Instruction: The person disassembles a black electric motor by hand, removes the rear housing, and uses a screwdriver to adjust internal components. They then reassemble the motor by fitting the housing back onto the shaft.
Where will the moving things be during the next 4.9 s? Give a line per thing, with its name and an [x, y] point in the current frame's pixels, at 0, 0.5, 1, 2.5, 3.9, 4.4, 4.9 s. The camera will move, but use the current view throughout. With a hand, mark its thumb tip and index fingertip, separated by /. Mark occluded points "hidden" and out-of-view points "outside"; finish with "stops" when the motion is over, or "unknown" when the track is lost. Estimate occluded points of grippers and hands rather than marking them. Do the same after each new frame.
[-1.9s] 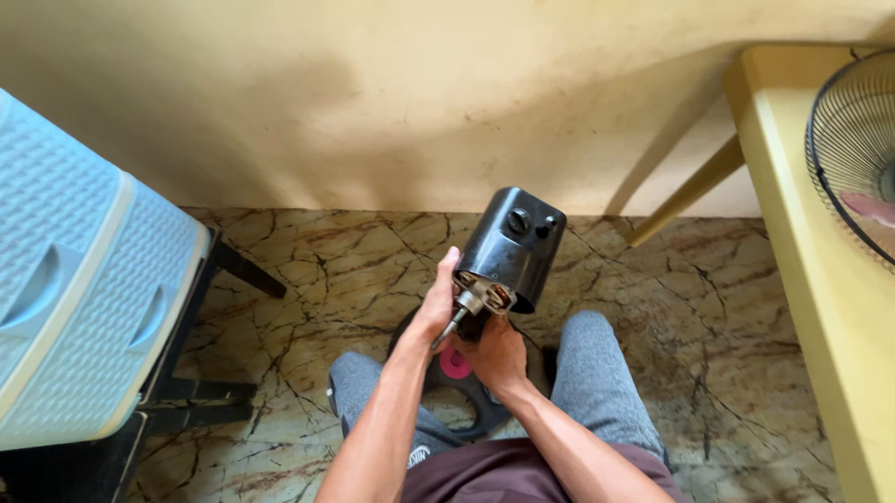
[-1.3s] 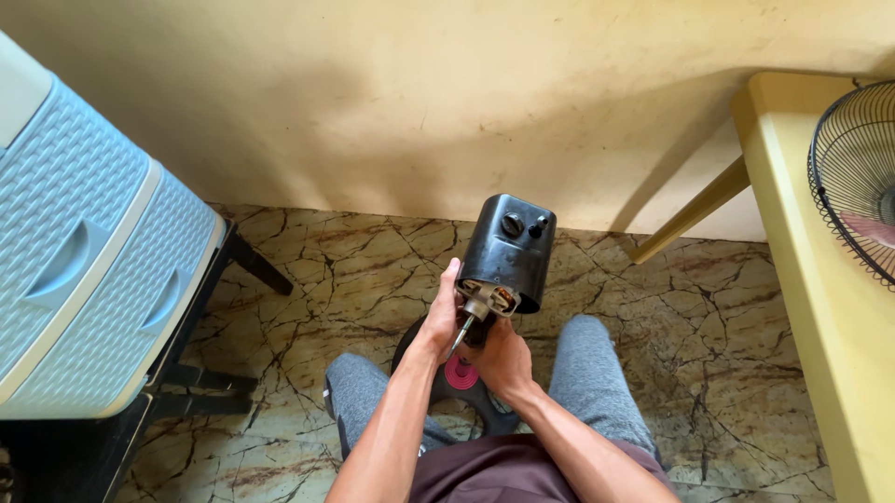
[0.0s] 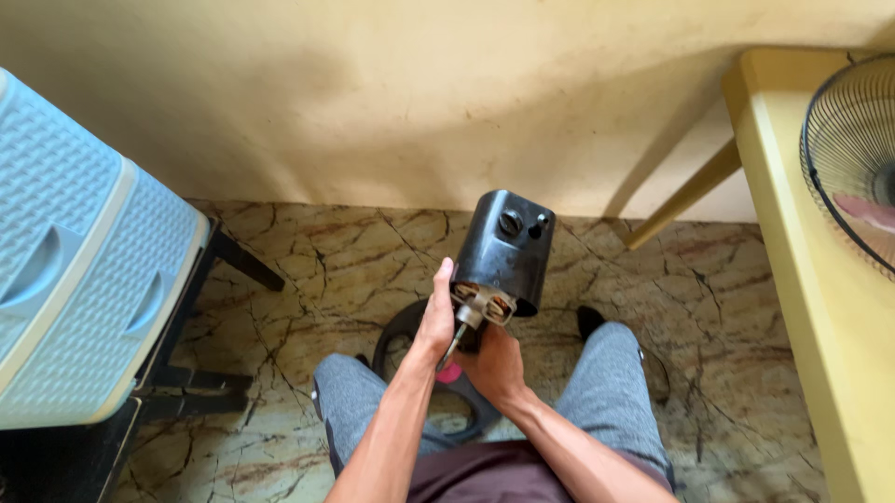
black stand fan with exposed motor: [503, 254] [517, 246] [514, 257] [496, 261] [571, 233] [573, 230] [609, 261]
left hand: [443, 263]/[482, 282] [466, 264]/[506, 280] [455, 270]/[494, 283] [440, 285]/[481, 294] [530, 284]/[541, 318] [533, 291]/[543, 317] [519, 260]/[512, 274]
right hand: [454, 349]/[469, 321] [487, 334]/[502, 309] [470, 347]/[483, 327] [466, 360]/[485, 327] [615, 237]/[585, 240] [622, 249]/[582, 251] [665, 280]/[601, 261]

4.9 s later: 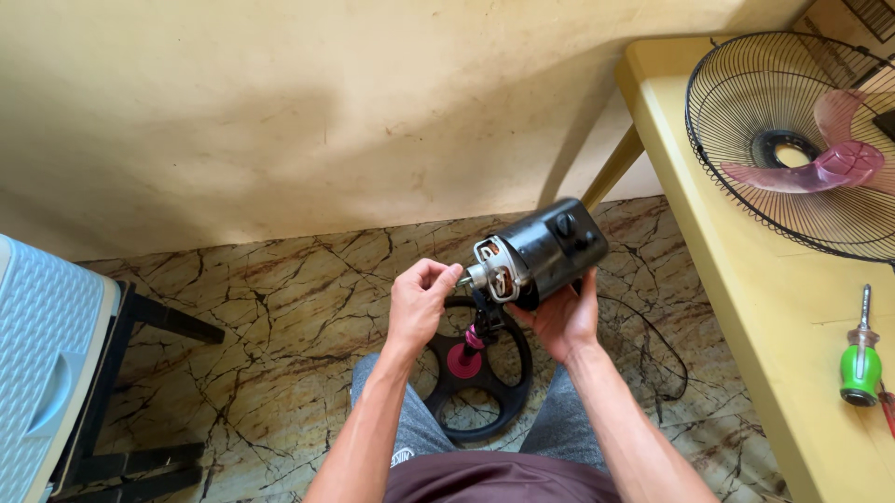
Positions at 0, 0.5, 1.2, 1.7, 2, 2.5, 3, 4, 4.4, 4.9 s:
black stand fan with exposed motor: [543, 254] [546, 270] [512, 318] [495, 321] [504, 324] [509, 328] [512, 336] [502, 339] [497, 342] [496, 335]
left hand: [457, 268]/[454, 282] [446, 258]/[463, 268] [453, 269]/[476, 254] [466, 249]/[495, 248] [463, 260]/[480, 248] [482, 292]/[475, 267] [480, 296]/[467, 271] [497, 324]/[471, 289] [485, 322]/[454, 286] [487, 327]/[451, 287]
right hand: [596, 265]/[538, 254] [644, 277]/[590, 258] [559, 317]/[534, 300] [529, 339]/[531, 311] [549, 334]/[536, 310] [546, 294]/[540, 269] [541, 297]/[547, 266] [544, 302]/[520, 290] [549, 320]/[543, 302] [519, 326]/[538, 289]

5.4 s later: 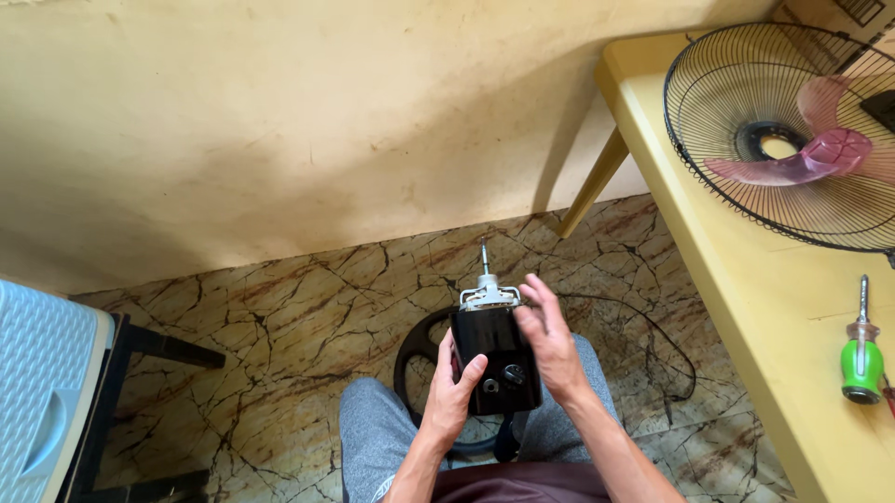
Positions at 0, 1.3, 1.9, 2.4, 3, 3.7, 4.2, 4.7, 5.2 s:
black stand fan with exposed motor: [496, 352] [488, 349] [500, 349] [504, 288] [517, 299] [526, 292] [502, 256] [473, 292] [474, 309]
left hand: [482, 357]/[465, 322] [472, 331]/[480, 316] [486, 343]/[491, 324] [488, 322]/[460, 301] [512, 342]/[485, 306] [502, 344]/[501, 323] [513, 309]/[497, 295] [499, 352]/[483, 326] [428, 341]/[438, 327]
right hand: [523, 311]/[532, 278] [549, 362]/[545, 349] [539, 371]/[553, 333] [543, 336]/[584, 294] [554, 321]/[581, 289] [514, 337]/[567, 295] [528, 290]/[549, 253] [513, 321]/[522, 291] [532, 340]/[521, 323]

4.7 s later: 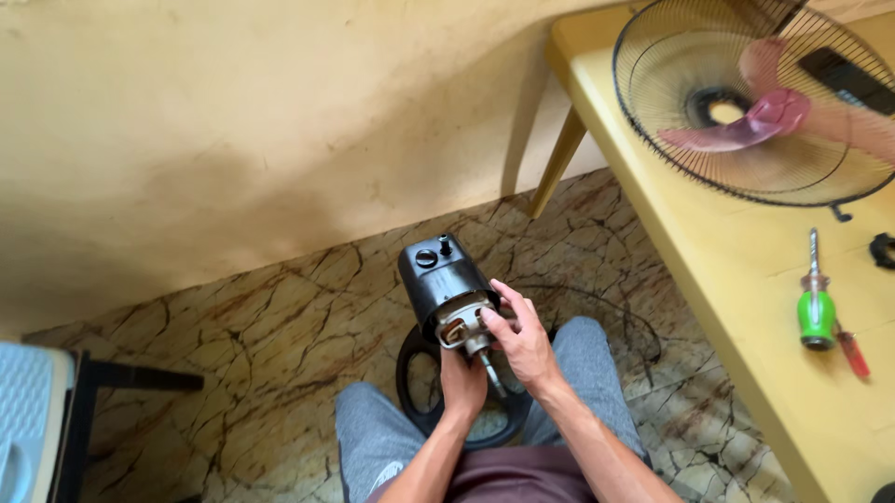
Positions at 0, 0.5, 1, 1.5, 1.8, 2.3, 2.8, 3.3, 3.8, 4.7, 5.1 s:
black stand fan with exposed motor: [446, 289] [449, 306] [454, 310] [452, 308] [455, 306] [455, 302] [461, 302] stops
left hand: [479, 347]/[461, 322] [406, 343]/[416, 328] [426, 335]/[422, 315] [423, 330]/[421, 314] [426, 328]/[426, 313] [437, 338]/[429, 309] [447, 350]/[428, 306] [447, 352]/[433, 306] [436, 345]/[423, 309] [419, 323]/[430, 304] [412, 322]/[413, 302]
right hand: [487, 314]/[494, 283] [507, 331]/[497, 315] [509, 329]/[510, 303] [494, 356]/[474, 382] [493, 355]/[467, 373] [495, 346]/[467, 373] [492, 353]/[458, 374] [484, 358]/[463, 379] [513, 342]/[481, 365] [515, 338]/[494, 324] [527, 318]/[519, 310]

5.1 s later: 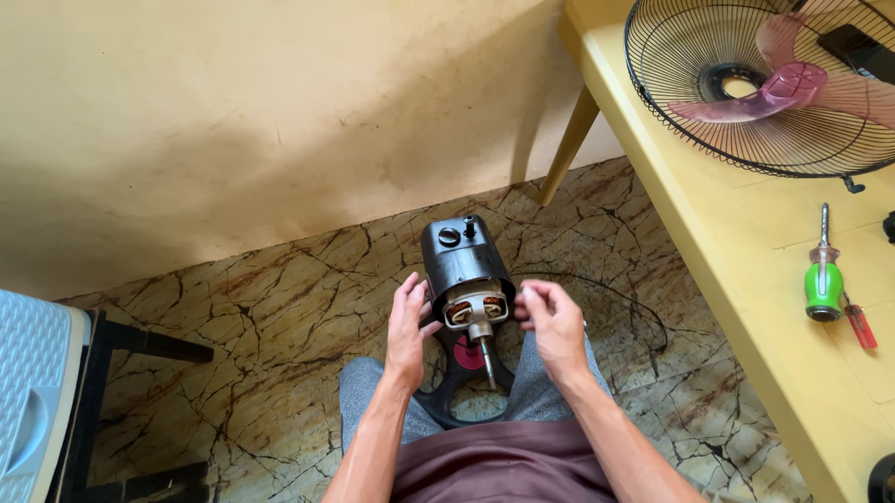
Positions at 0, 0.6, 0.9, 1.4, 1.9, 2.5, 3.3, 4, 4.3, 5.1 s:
round black vented motor cover: [884, 481] [884, 481] [884, 481] [884, 481] [884, 481] [884, 481] [884, 481] [884, 481] [884, 481] [850, 431]
left hand: [415, 288]/[417, 273] [436, 312]/[421, 275] [445, 315]/[422, 275] [434, 303]/[419, 269] [443, 290]/[431, 265] [448, 301]/[429, 269] [456, 310]/[432, 276] [638, 375]/[639, 356] [684, 396]/[692, 371] [680, 392]/[690, 363]
right hand: [529, 288]/[522, 283] [502, 304]/[509, 277] [510, 305]/[508, 275] [517, 289]/[508, 270] [498, 275]/[494, 265] [505, 285]/[499, 267] [542, 305]/[537, 294] [690, 381]/[687, 376] [786, 452]/[801, 442] [818, 454]/[841, 444]

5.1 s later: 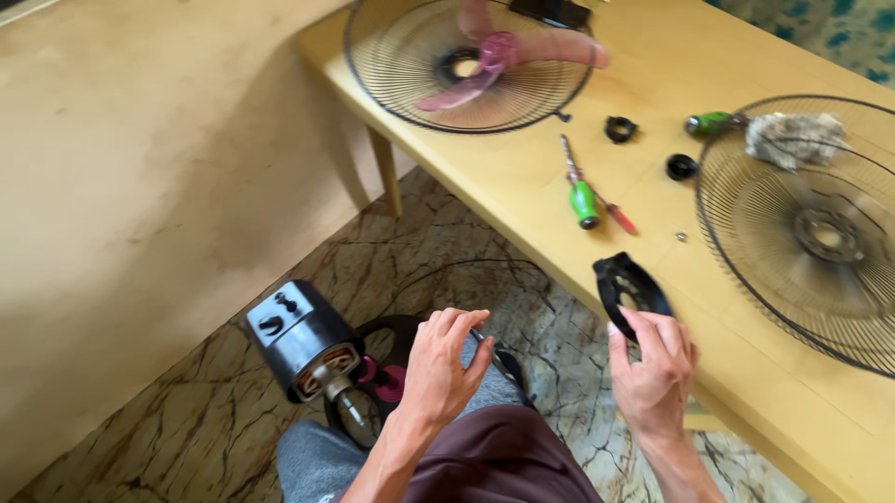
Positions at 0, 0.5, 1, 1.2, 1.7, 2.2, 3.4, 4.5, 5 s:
round black vented motor cover: [632, 296] [455, 280] [379, 338] [356, 362] [312, 395] [297, 401] [354, 424] [315, 380] [322, 379]
left hand: [490, 341]/[485, 313] [398, 320]/[361, 277] [362, 353]/[340, 321] [341, 375]/[322, 351] [309, 407]/[276, 387] [301, 419]/[282, 398] [341, 455]/[328, 451] [305, 408]/[247, 385] [316, 410]/[270, 385]
right hand: [613, 329]/[622, 312] [473, 291]/[477, 266] [409, 302]/[400, 284] [382, 349]/[379, 309] [345, 391]/[336, 336] [345, 393]/[330, 345] [403, 415]/[388, 382] [372, 365]/[369, 322] [369, 366]/[365, 319]

